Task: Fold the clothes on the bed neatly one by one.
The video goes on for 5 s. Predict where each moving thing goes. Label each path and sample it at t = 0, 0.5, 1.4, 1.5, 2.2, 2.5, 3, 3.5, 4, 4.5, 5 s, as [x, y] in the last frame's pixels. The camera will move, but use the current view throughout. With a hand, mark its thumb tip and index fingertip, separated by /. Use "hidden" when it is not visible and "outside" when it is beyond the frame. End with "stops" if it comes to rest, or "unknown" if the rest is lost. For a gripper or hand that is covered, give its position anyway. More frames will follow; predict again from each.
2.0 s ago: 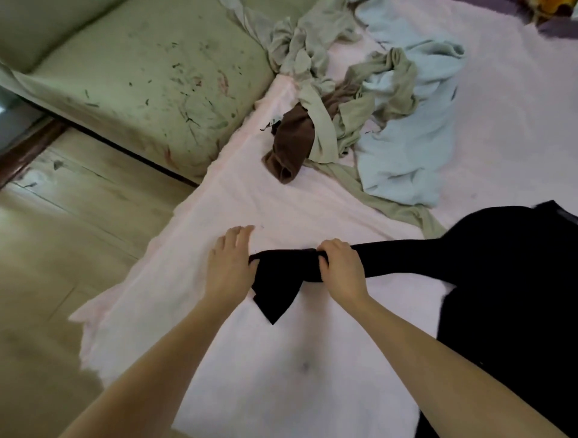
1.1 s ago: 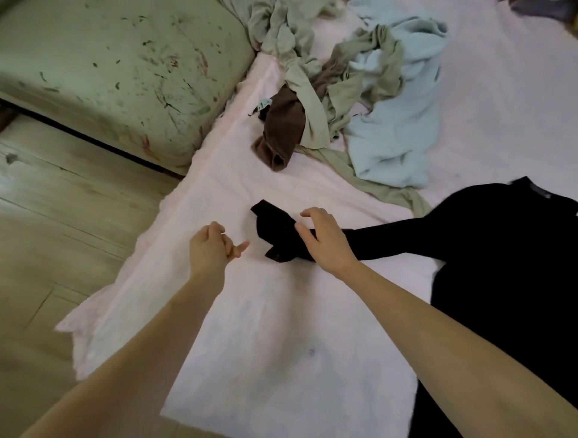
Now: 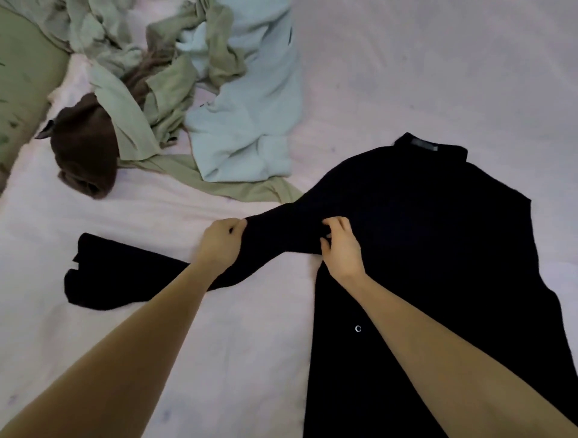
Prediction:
black button-up shirt: [420, 271] [418, 260] [301, 267] [282, 264] [312, 259] [307, 262] [272, 279] [248, 266] [265, 240] [234, 214] [259, 232]
left hand: [241, 219]/[240, 238] [211, 219]/[206, 235] [45, 265]/[51, 264] [1, 247]/[15, 253] [85, 286]/[68, 270] [37, 276]/[17, 287] outside outside [43, 288]/[44, 313] [40, 304]/[37, 285] [28, 249]/[51, 255]
right hand: [324, 238]/[322, 221] [252, 246]/[245, 226] [118, 266]/[124, 273] [98, 243]/[100, 254] [133, 269]/[135, 235] [126, 246]/[132, 242] [80, 311]/[67, 319] [8, 234]/[7, 231] [73, 242]/[85, 232] [39, 244]/[44, 253] [112, 225]/[107, 225]

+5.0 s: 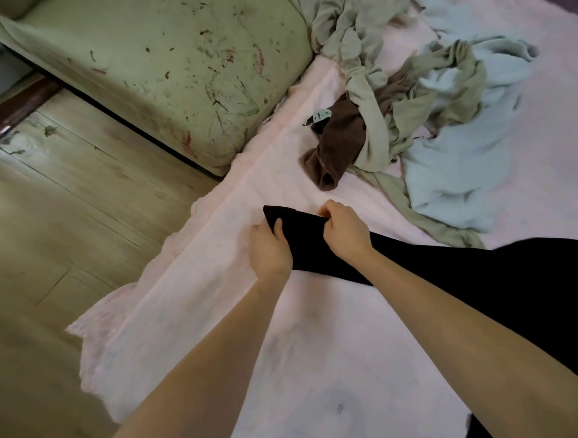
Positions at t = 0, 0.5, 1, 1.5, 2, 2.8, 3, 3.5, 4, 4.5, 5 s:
black button-up shirt: [524, 298] outside [573, 361] [577, 358] [570, 354] [569, 347] [572, 345] [565, 347] [562, 348] outside outside
left hand: [274, 216]/[277, 225] [327, 232]/[324, 213] [493, 261]/[474, 250] [484, 252]/[470, 247] [486, 254]/[474, 252] [468, 237]/[473, 241] [517, 244]/[509, 245] [491, 238]/[488, 233] [514, 230]/[514, 233] [480, 237]/[490, 225] [431, 234]/[440, 221]
right hand: [333, 221]/[322, 217] [390, 236]/[377, 233] [519, 257]/[499, 242] [512, 244]/[508, 241] [509, 255]/[501, 248] [530, 243]/[511, 232] [534, 242]/[525, 241] [545, 243]/[540, 229] [533, 241]/[532, 235] [515, 252]/[521, 236] [490, 256]/[492, 240]

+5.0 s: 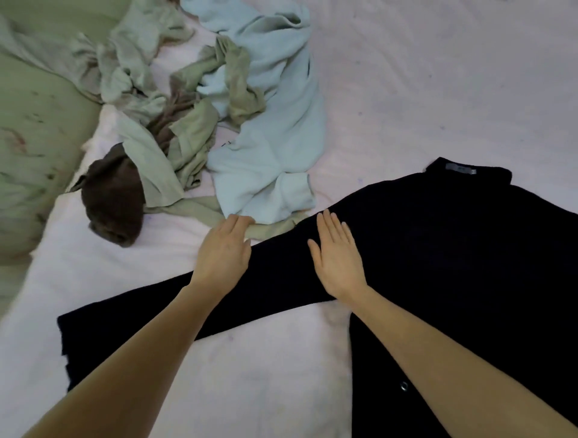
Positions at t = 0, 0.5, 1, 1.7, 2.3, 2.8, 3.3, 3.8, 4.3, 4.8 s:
black button-up shirt: [443, 298] [357, 335] [317, 381] [285, 385] [271, 411] [244, 419] [286, 396] [276, 388] outside outside
left hand: [245, 243]/[250, 224] [132, 322]/[113, 313] [75, 325]/[81, 329] [54, 336]/[66, 343] [66, 361]/[79, 358] [31, 345]/[58, 338] [58, 327]/[73, 321] [74, 316]/[87, 322] [57, 343]/[83, 322] [466, 304]/[484, 243]
right hand: [311, 237]/[321, 215] [160, 319]/[182, 283] [105, 395]/[110, 366] [85, 379]/[100, 358] [59, 389]/[67, 393] [26, 406]/[38, 417] [109, 323]/[128, 304] [104, 360]/[120, 319] outside/[51, 316] outside

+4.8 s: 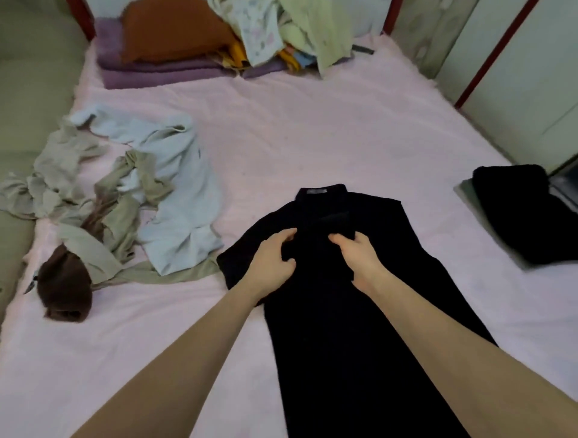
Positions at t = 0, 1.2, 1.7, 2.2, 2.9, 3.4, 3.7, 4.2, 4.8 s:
black button-up shirt: [348, 316] [382, 294] [381, 289] [381, 289] [392, 298] [392, 295] [374, 291] [350, 268] [359, 290]
left hand: [290, 260]/[294, 231] [372, 269]/[376, 257] [369, 249]/[365, 248] [380, 272]/[367, 250] [407, 271]/[401, 269] [386, 262]/[388, 252] [302, 252]/[307, 241] [272, 231]/[270, 237] [316, 262]/[305, 243]
right hand: [330, 236]/[327, 234] [425, 269]/[434, 258] [420, 272]/[415, 264] [423, 281]/[432, 282] [450, 294]/[448, 293] [438, 296]/[435, 294] [344, 254]/[339, 247] [291, 236]/[291, 237] [372, 274]/[375, 256]

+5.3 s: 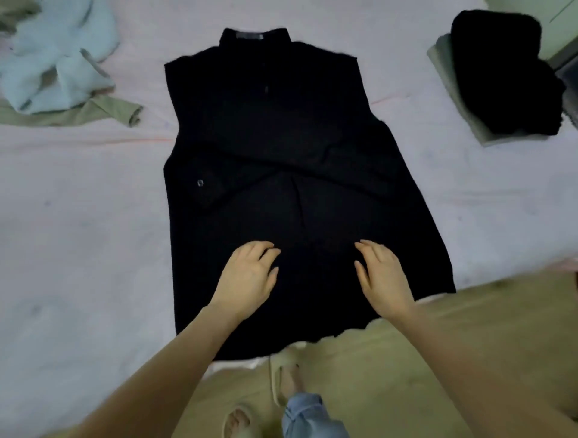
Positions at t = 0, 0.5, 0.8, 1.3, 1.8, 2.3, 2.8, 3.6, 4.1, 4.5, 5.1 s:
black button-up shirt: [289, 194] [303, 210] [309, 206] [311, 199] [299, 141] [277, 113] [273, 110] [277, 112] [282, 99] [272, 89] [254, 75]
left hand: [277, 272]/[278, 254] [294, 324]/[300, 338] [289, 334]/[284, 341] [273, 333]/[263, 331] [210, 181]/[192, 190] [199, 40]/[169, 40] [236, 35]/[216, 1] [271, 55]/[263, 38] [186, 62]/[177, 70] [149, 54]/[149, 59] [147, 122]/[149, 137]
right hand: [357, 264]/[357, 247] [382, 296]/[383, 303] [390, 299]/[389, 301] [409, 291]/[405, 283] [411, 168]/[409, 166] [342, 55]/[343, 57] [307, 32]/[311, 23] [300, 54]/[302, 42] [216, 69]/[211, 51] [203, 99]/[201, 79] [210, 145]/[204, 121]

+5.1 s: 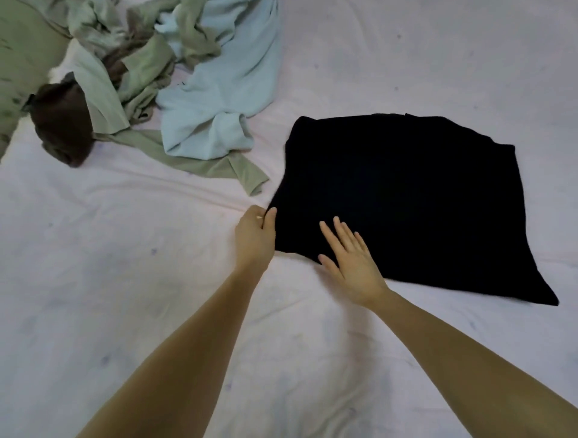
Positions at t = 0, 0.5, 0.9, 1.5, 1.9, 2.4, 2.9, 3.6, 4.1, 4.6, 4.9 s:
black button-up shirt: [402, 203] [393, 213] [401, 210] [413, 217] [409, 220] [401, 220] [406, 216] outside outside [438, 354] [433, 343]
left hand: [270, 211]/[266, 229] [362, 258]/[371, 229] [447, 286]/[452, 263] [380, 279]/[408, 247] [315, 288]/[330, 270] [309, 280]/[332, 242] [328, 256]/[335, 243] outside [399, 356]/[384, 333] [384, 232]/[370, 206] [388, 252]/[379, 219]
right hand: [320, 254]/[324, 223] [404, 270]/[400, 248] [513, 306]/[506, 295] [462, 305]/[454, 267] [471, 309]/[462, 267] [469, 309]/[463, 262] [485, 290]/[470, 272] outside outside [495, 254]/[496, 230] [427, 275]/[420, 244]

